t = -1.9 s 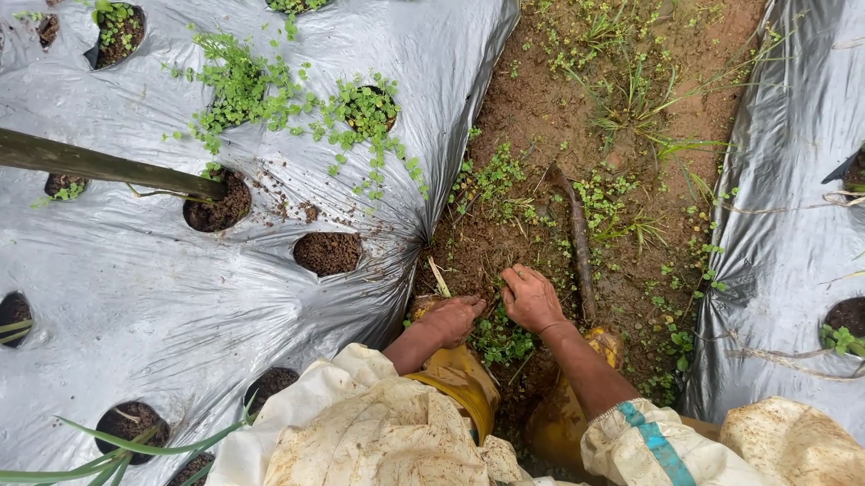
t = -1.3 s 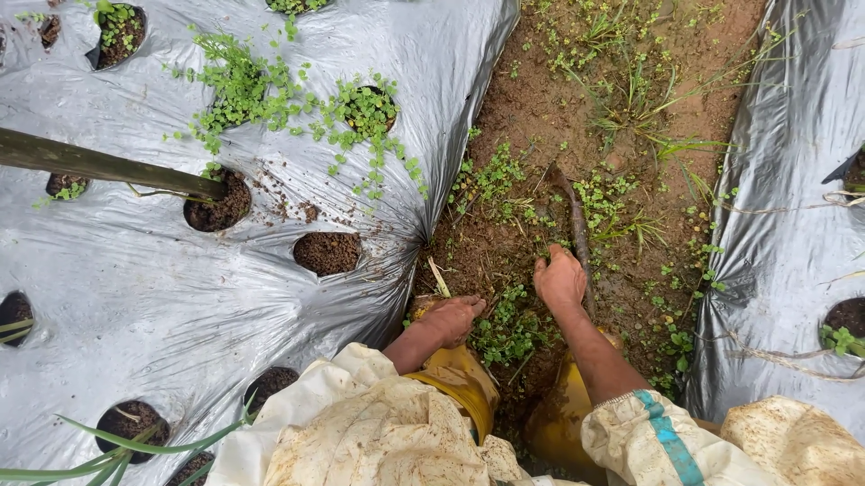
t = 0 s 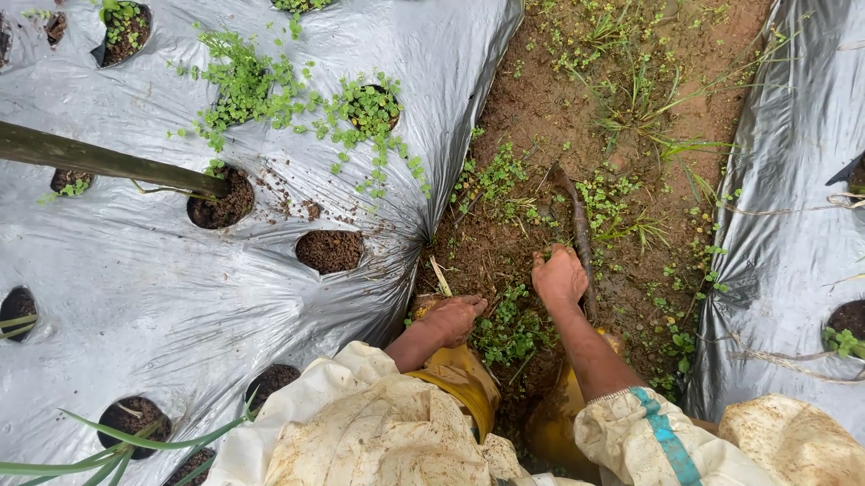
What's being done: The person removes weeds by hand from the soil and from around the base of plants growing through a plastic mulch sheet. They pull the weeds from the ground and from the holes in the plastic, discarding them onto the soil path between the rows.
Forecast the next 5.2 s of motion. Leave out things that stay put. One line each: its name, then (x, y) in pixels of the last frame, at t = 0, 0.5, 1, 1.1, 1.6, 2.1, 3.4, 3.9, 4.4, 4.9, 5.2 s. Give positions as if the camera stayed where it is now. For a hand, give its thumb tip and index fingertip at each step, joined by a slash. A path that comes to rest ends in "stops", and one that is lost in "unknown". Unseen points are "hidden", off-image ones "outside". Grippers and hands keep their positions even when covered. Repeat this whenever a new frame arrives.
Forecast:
small hoe with wooden handle: (581, 229) (581, 229) (581, 229) (581, 229) (581, 229) (581, 229) (581, 229) (581, 229) (562, 223) (600, 160) (600, 160)
left hand: (477, 331)/(485, 296) (475, 327)/(485, 296) (475, 323)/(488, 305) (472, 315)/(484, 298) (397, 273)/(409, 256) (361, 279)/(355, 287) (481, 252)/(484, 246) (508, 244)/(511, 227) (504, 240)/(504, 216) (503, 251)/(496, 223) (504, 259)/(497, 230)
right hand: (538, 256)/(553, 252) (510, 278)/(519, 268) (495, 294)/(497, 288) (504, 289)/(501, 282) (522, 273)/(508, 259) (571, 261)/(559, 258) (650, 181)/(627, 165) (584, 236)/(591, 241) (560, 216)/(565, 235) (545, 207)/(549, 202) (542, 237)/(543, 231)

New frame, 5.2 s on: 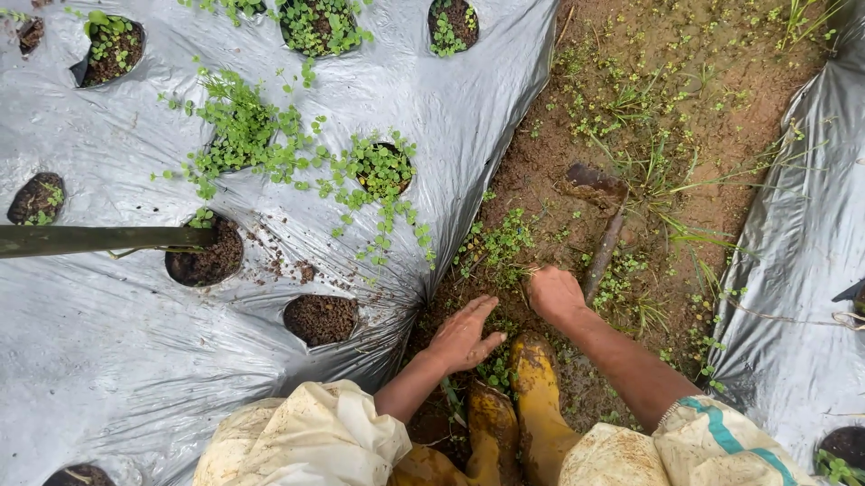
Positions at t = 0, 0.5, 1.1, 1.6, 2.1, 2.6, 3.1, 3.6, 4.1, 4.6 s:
left hand: (503, 335)/(497, 299) (502, 343)/(495, 308) (488, 342)/(485, 305) (479, 341)/(473, 303) (479, 344)/(473, 306) (482, 345)/(475, 309) (479, 345)/(476, 311) (476, 323)/(473, 284) stops
right hand: (538, 294)/(539, 286) (504, 322)/(512, 332) (519, 286)/(515, 282) (495, 346)/(500, 344) (494, 302)/(489, 299) (492, 303)/(484, 287) (500, 330)/(495, 332) (506, 282)/(507, 264) (508, 273)/(513, 254) (509, 268)/(517, 249)

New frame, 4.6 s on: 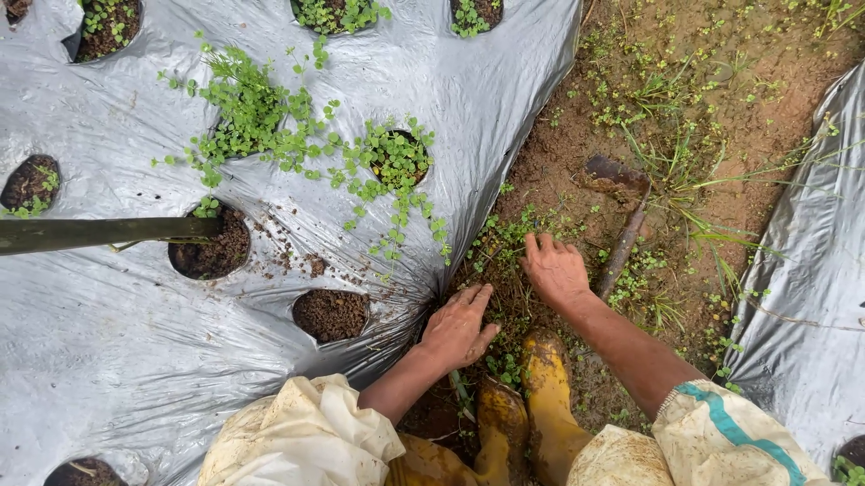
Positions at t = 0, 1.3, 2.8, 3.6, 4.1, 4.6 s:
patch of small green weeds: (520, 239) (515, 247) (503, 277) (514, 309) stops
left hand: (495, 323)/(488, 285) (484, 312)/(483, 276) (482, 305)/(480, 273) (484, 290)/(480, 264) (488, 306)/(487, 276) (484, 311)/(487, 286)
right hand: (522, 262)/(531, 243) (498, 264)/(508, 233) (490, 291)/(484, 287) (489, 232)/(491, 224) (490, 317)/(484, 310) (524, 239)/(523, 221)

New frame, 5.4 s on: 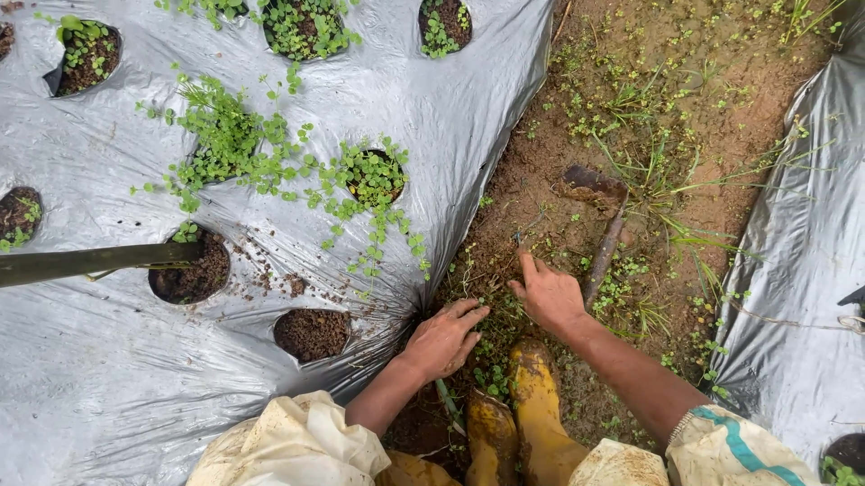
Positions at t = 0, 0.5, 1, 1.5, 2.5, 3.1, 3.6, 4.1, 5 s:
left hand: (479, 333)/(485, 303) (481, 332)/(484, 305) (477, 327)/(482, 301) (484, 341)/(489, 323) (481, 341)/(486, 322) (479, 344)/(483, 319) (479, 342)/(484, 320) (482, 341)/(485, 318) (474, 334)/(465, 305)
right hand: (512, 285)/(523, 259) (525, 285)/(531, 269) (502, 317)/(499, 311) (494, 283)/(491, 269) (531, 294)/(539, 284) (536, 288)/(545, 288) (528, 288)/(526, 291) (505, 262)/(503, 260) (456, 270)/(458, 262)

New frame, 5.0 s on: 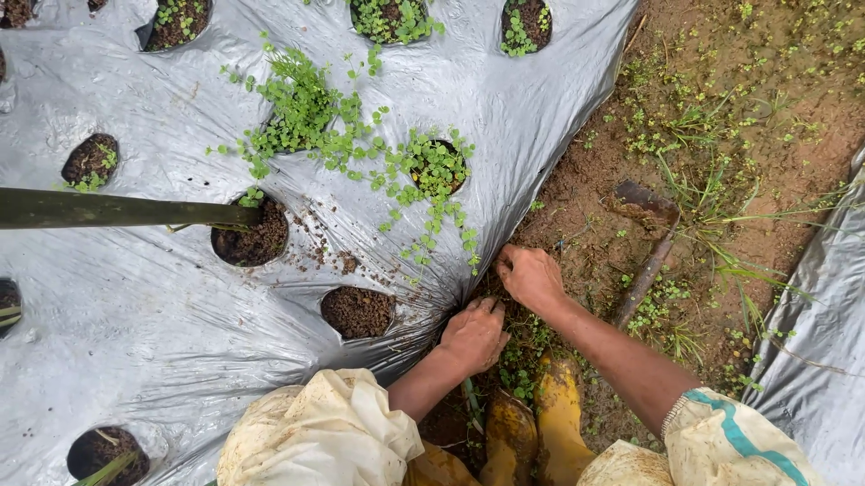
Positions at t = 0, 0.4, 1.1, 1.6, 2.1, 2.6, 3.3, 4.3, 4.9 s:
leafy trailing weed clump: (435, 177) (435, 177) (435, 177) (435, 177) (435, 177) (435, 177) (426, 160) (439, 142) (450, 260)
tiny green weed sprig: (535, 205) (535, 205) (544, 219) (549, 231) hidden hidden hidden hidden hidden
left hand: (508, 336)/(501, 306) (512, 309)/(505, 262) (517, 304)/(505, 257) (516, 305)/(504, 259) (497, 284)/(503, 259) (438, 246)/(430, 210) (413, 203)/(419, 173) (410, 199)/(374, 139) (404, 197)/(384, 145)
right hand: (501, 270)/(502, 262) (544, 230)/(544, 230) (543, 228)/(542, 221) (540, 232)/(540, 228) (493, 223)/(490, 215) (446, 192)/(436, 179) (442, 199)/(444, 180) (471, 163)/(466, 157) (485, 288)/(476, 271)

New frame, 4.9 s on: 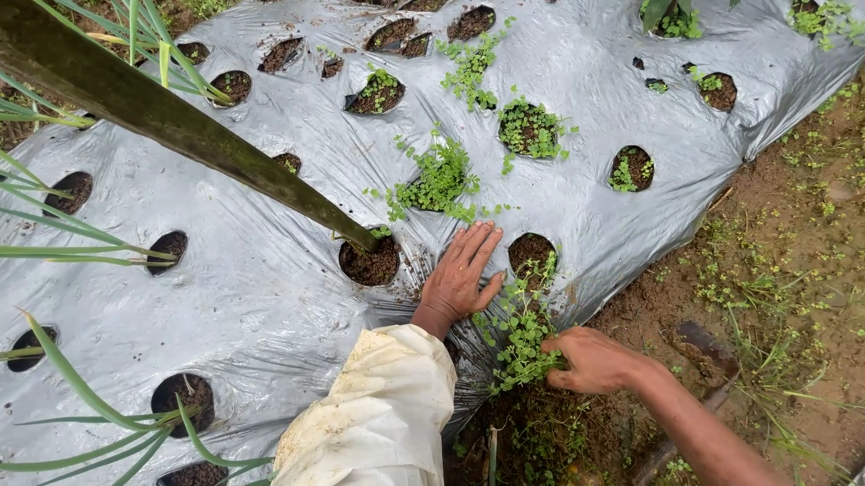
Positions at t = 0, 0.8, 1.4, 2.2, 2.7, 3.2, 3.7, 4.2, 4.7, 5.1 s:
leafy trailing weed clump: (524, 337) (537, 387) stops
weed sprig with soil clod: (534, 254) (537, 255) (544, 242) (511, 388) (522, 319) (522, 319) (522, 319) (522, 319) (519, 364) hidden
right hand: (547, 373)/(539, 356) (545, 261)/(552, 263) (559, 237)/(560, 246) (511, 377)/(518, 384) (547, 277)/(559, 274) (550, 229)/(546, 233) (524, 240)/(534, 232) (531, 285)/(536, 294) (516, 336)/(523, 337) (498, 280)/(496, 257)

